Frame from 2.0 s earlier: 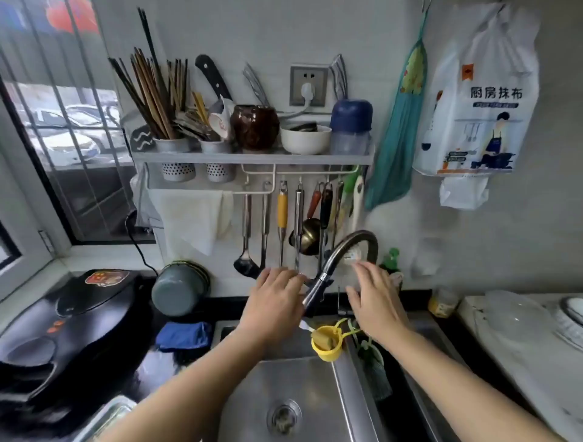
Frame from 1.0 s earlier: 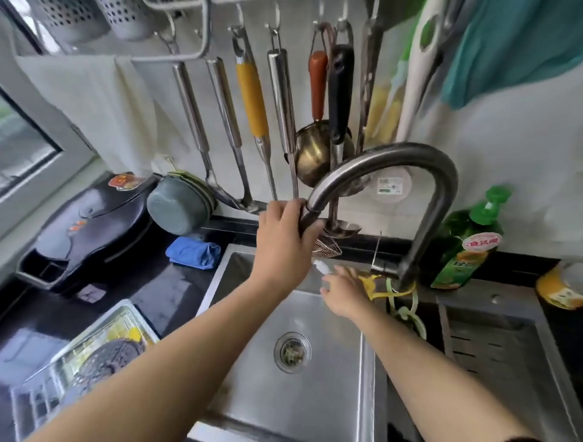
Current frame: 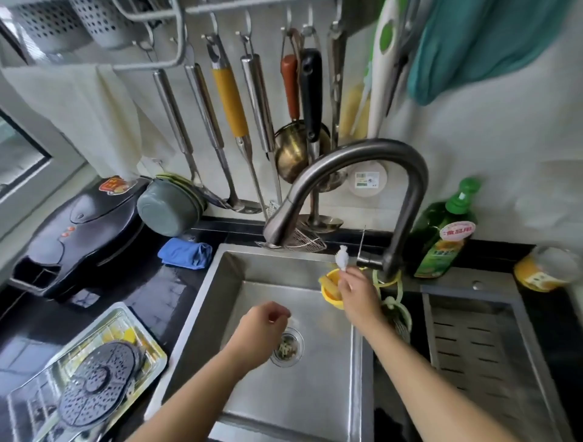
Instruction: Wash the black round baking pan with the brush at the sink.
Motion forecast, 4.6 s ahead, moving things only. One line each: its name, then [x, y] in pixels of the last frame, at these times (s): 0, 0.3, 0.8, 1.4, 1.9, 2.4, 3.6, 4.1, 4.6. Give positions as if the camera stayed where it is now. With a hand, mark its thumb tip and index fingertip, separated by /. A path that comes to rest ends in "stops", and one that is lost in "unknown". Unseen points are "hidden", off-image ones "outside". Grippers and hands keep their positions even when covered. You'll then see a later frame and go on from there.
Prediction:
white cleaning brush: [343, 272] [377, 287] [443, 260] [445, 254] [431, 268] [268, 339] [287, 310] [262, 325] [270, 370]
left hand: [283, 318]/[292, 315] [402, 263]/[398, 278] [457, 228]/[466, 227] [457, 221]/[468, 216] [442, 240]/[451, 232] [272, 316]/[278, 303] [286, 290]/[296, 278] [260, 301]/[268, 288] [249, 336]/[257, 341]
right hand: [341, 281]/[336, 278] [382, 290]/[374, 300] [467, 172]/[458, 184] [462, 178]/[451, 185] [468, 175]/[457, 182] [355, 251]/[374, 231] [364, 242]/[365, 237] [359, 253]/[366, 241] [278, 379]/[265, 398]

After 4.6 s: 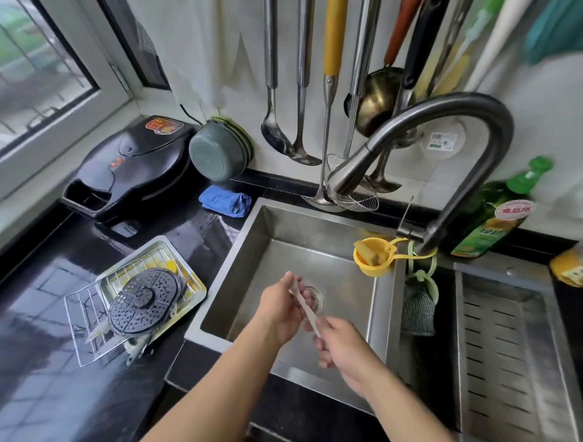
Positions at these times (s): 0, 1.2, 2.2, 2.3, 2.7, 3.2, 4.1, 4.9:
white cleaning brush: [307, 313] [265, 328] [247, 338] [251, 339] [261, 339] [239, 338] [195, 322] [201, 323]
black round perforated baking pan: [144, 300] [144, 300] [152, 299] [153, 297] [150, 287] [230, 338] [216, 333] [211, 329]
left hand: [293, 279]/[302, 284] [204, 307]/[204, 308] [127, 292]/[116, 292] [125, 291]/[115, 289] [119, 286]/[115, 281] [195, 356]/[209, 336] [187, 332]/[200, 319] [177, 330]/[191, 315]
right hand: [319, 319]/[305, 333] [267, 335]/[255, 338] [249, 346]/[237, 350] [252, 347]/[240, 350] [261, 345]/[250, 348] [247, 352]/[244, 326] [203, 339]/[198, 312] [206, 338]/[206, 310]

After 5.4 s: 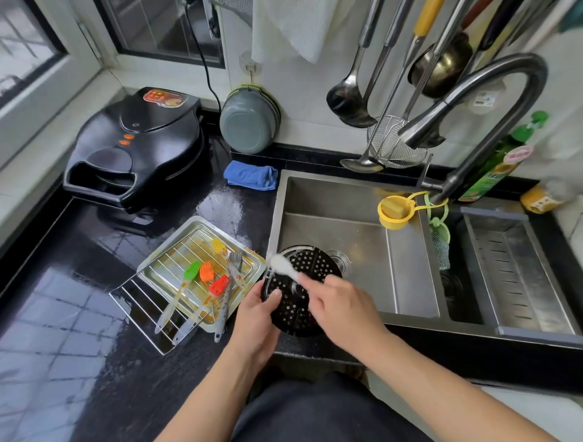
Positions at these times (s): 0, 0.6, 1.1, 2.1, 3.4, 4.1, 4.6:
white cleaning brush: [301, 279] [324, 266] [318, 278] [303, 277] [320, 258] [319, 268] [326, 257]
left hand: [281, 291]/[286, 277] [270, 292]/[276, 277] [267, 292]/[275, 277] [274, 287]/[278, 272] [267, 286]/[273, 273] stops
right hand: [313, 288]/[299, 266] [340, 280]/[323, 262] [338, 289]/[320, 271] [315, 290]/[301, 269] [328, 270]/[320, 249] [335, 281]/[319, 260] [339, 272]/[321, 252]

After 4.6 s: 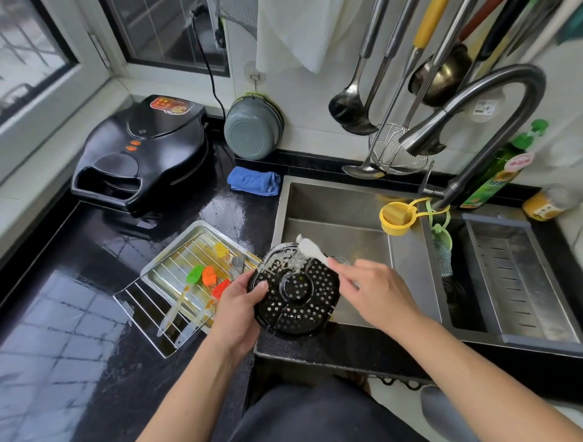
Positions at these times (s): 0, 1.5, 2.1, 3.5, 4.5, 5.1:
white cleaning brush: [328, 262] [288, 290] [303, 285] [297, 272] [316, 272] [301, 280]
black round perforated baking pan: [294, 288] [301, 280] [292, 276] [286, 262] stops
left hand: [267, 286]/[274, 273] [285, 300]/[286, 274] [280, 300]/[274, 262] [272, 282]/[263, 252] [262, 282]/[258, 257] [266, 278]/[260, 256]
right hand: [340, 277]/[323, 257] [307, 298]/[286, 281] [319, 298]/[301, 279] [313, 286]/[297, 266] [328, 293]/[316, 269] [315, 298]/[303, 275]

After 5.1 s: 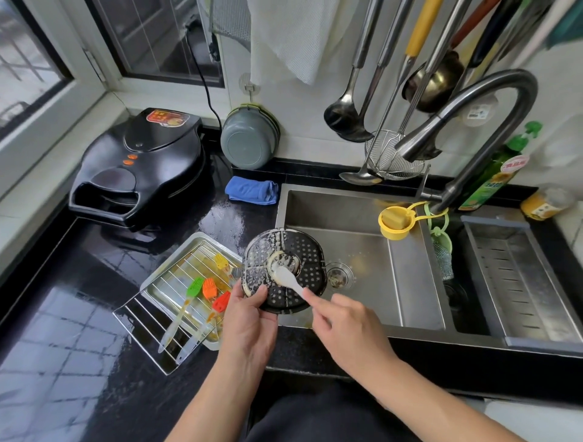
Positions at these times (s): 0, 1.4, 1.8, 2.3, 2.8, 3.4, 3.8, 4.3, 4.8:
white cleaning brush: [302, 292] [316, 281] [319, 292] [330, 289] [318, 277] [295, 286] [300, 260] [283, 288] [309, 257]
black round perforated baking pan: [283, 270] [282, 272] [287, 283] [287, 288] [298, 289] [300, 275] [300, 278] [294, 277] [284, 272]
left hand: [267, 290]/[260, 269] [260, 288]/[258, 265] [260, 296]/[264, 278] [258, 294]/[268, 276] [272, 296]/[278, 277] [286, 301]/[278, 270] [290, 304]/[289, 270] [278, 299]/[279, 275] [266, 291]/[263, 269]
right hand: [316, 310]/[303, 286] [330, 302]/[316, 279] [339, 311]/[318, 288] [356, 295]/[327, 281] [341, 290]/[319, 271] [313, 297]/[294, 276] [318, 274]/[299, 256] [307, 304]/[283, 287] [321, 269]/[305, 247]

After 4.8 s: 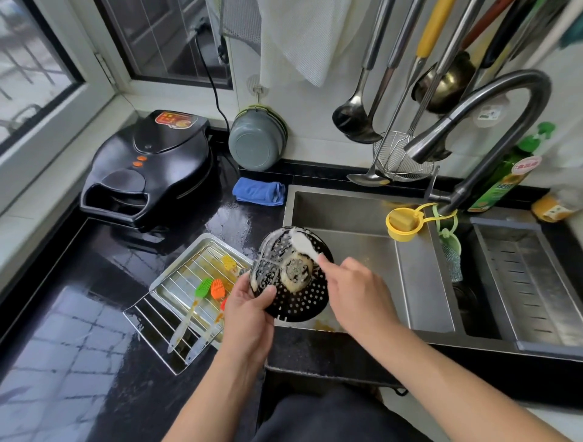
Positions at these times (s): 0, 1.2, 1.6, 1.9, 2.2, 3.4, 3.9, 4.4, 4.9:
white cleaning brush: [318, 259] [296, 282] [306, 279] [315, 287] [317, 292] [286, 307] [303, 303] [327, 298] [378, 296]
black round perforated baking pan: [293, 273] [296, 271] [277, 266] [269, 264] [264, 263] [264, 259] [252, 260] [269, 264] [312, 259]
left hand: [275, 293]/[272, 270] [277, 293]/[271, 270] [266, 278]/[276, 270] [278, 293]/[278, 275] [249, 274]/[274, 266] [243, 262]/[280, 257] [236, 270]/[260, 260] [258, 271]/[276, 261] [302, 261]/[315, 254]
right hand: [330, 271]/[314, 249] [312, 290]/[292, 274] [322, 292]/[306, 271] [331, 297]/[316, 277] [327, 305]/[315, 283] [303, 320]/[283, 294] [320, 317]/[302, 296] [345, 313]/[328, 289] [395, 313]/[376, 291]

